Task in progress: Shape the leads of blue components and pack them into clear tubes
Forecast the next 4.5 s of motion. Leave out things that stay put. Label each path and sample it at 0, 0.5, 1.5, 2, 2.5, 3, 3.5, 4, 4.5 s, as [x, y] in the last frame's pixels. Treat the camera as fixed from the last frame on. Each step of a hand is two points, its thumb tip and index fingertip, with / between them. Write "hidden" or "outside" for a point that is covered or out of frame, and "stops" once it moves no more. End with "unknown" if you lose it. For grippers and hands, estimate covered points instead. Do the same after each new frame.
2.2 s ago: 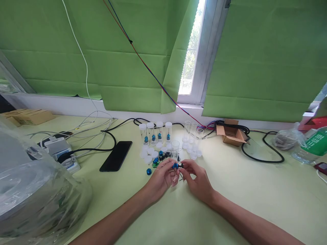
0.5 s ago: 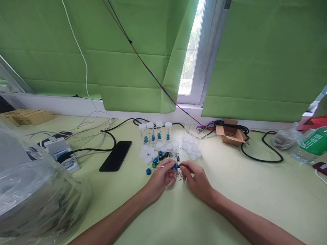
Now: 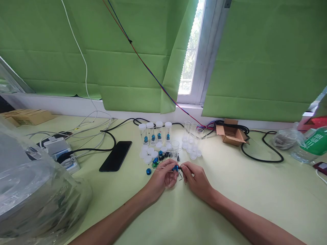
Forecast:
right hand: [183, 166]/[183, 177] [184, 165]/[184, 178] [181, 169]/[179, 167] [182, 168]/[180, 173] [183, 166]/[186, 178] [184, 165]/[184, 178] [184, 165]/[183, 176] [181, 169]/[178, 168] [182, 167]/[183, 176]

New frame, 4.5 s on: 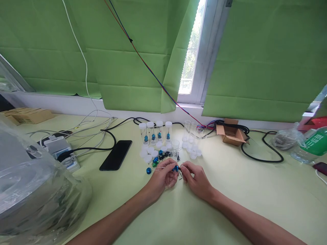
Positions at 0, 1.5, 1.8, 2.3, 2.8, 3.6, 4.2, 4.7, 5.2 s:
left hand: [177, 163]/[177, 167] [174, 161]/[175, 164] [175, 162]/[175, 164] [176, 163]/[175, 165] [177, 163]/[175, 167] [175, 160]/[174, 164] [177, 160]/[174, 172] [178, 164]/[172, 179] [177, 162]/[171, 177]
right hand: [182, 167]/[183, 176] [181, 170]/[180, 165] [181, 169]/[180, 167] [182, 168]/[181, 172] [183, 165]/[184, 178] [181, 169]/[179, 165] [182, 168]/[181, 170] [183, 168]/[187, 179] [184, 166]/[185, 179]

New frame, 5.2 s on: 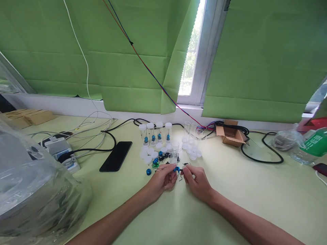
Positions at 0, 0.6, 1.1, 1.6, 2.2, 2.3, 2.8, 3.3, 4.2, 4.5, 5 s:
right hand: [184, 167]/[185, 180] [181, 172]/[179, 169] [181, 171]/[180, 176] [183, 167]/[184, 182] [182, 171]/[180, 166] [182, 171]/[180, 167] [182, 170]/[181, 174] [184, 168]/[187, 181] [181, 171]/[179, 168] [182, 170]/[180, 173] [183, 166]/[186, 180]

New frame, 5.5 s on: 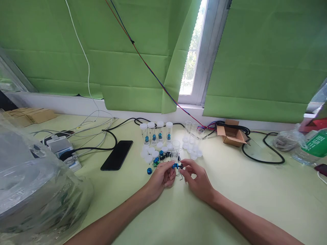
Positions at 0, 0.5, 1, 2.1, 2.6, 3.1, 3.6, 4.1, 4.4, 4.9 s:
right hand: [182, 170]/[181, 164] [182, 169]/[180, 169] [184, 166]/[187, 181] [182, 170]/[179, 168] [182, 168]/[184, 179] [185, 165]/[187, 181] [181, 170]/[180, 166] [182, 169]/[180, 173] [183, 167]/[186, 181] [183, 167]/[180, 169]

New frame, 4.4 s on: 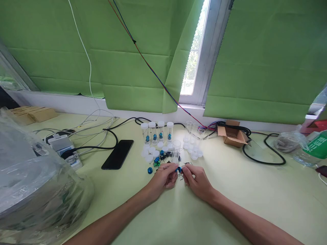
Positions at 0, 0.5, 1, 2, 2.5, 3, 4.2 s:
right hand: [183, 167]/[187, 181] [183, 167]/[180, 169] [182, 170]/[180, 167] [184, 166]/[181, 173] [182, 170]/[180, 167] [183, 169]/[182, 176] [182, 170]/[180, 167]

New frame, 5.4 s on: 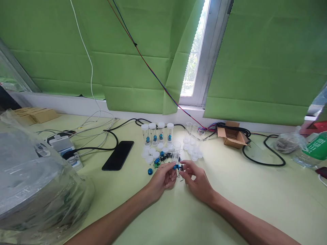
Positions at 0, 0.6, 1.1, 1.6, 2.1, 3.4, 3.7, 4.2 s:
right hand: [182, 171]/[180, 164] [182, 170]/[181, 176] [184, 167]/[184, 180] [183, 171]/[180, 168] [183, 168]/[185, 180] [183, 169]/[183, 178] [184, 167]/[187, 182] [181, 172]/[179, 167]

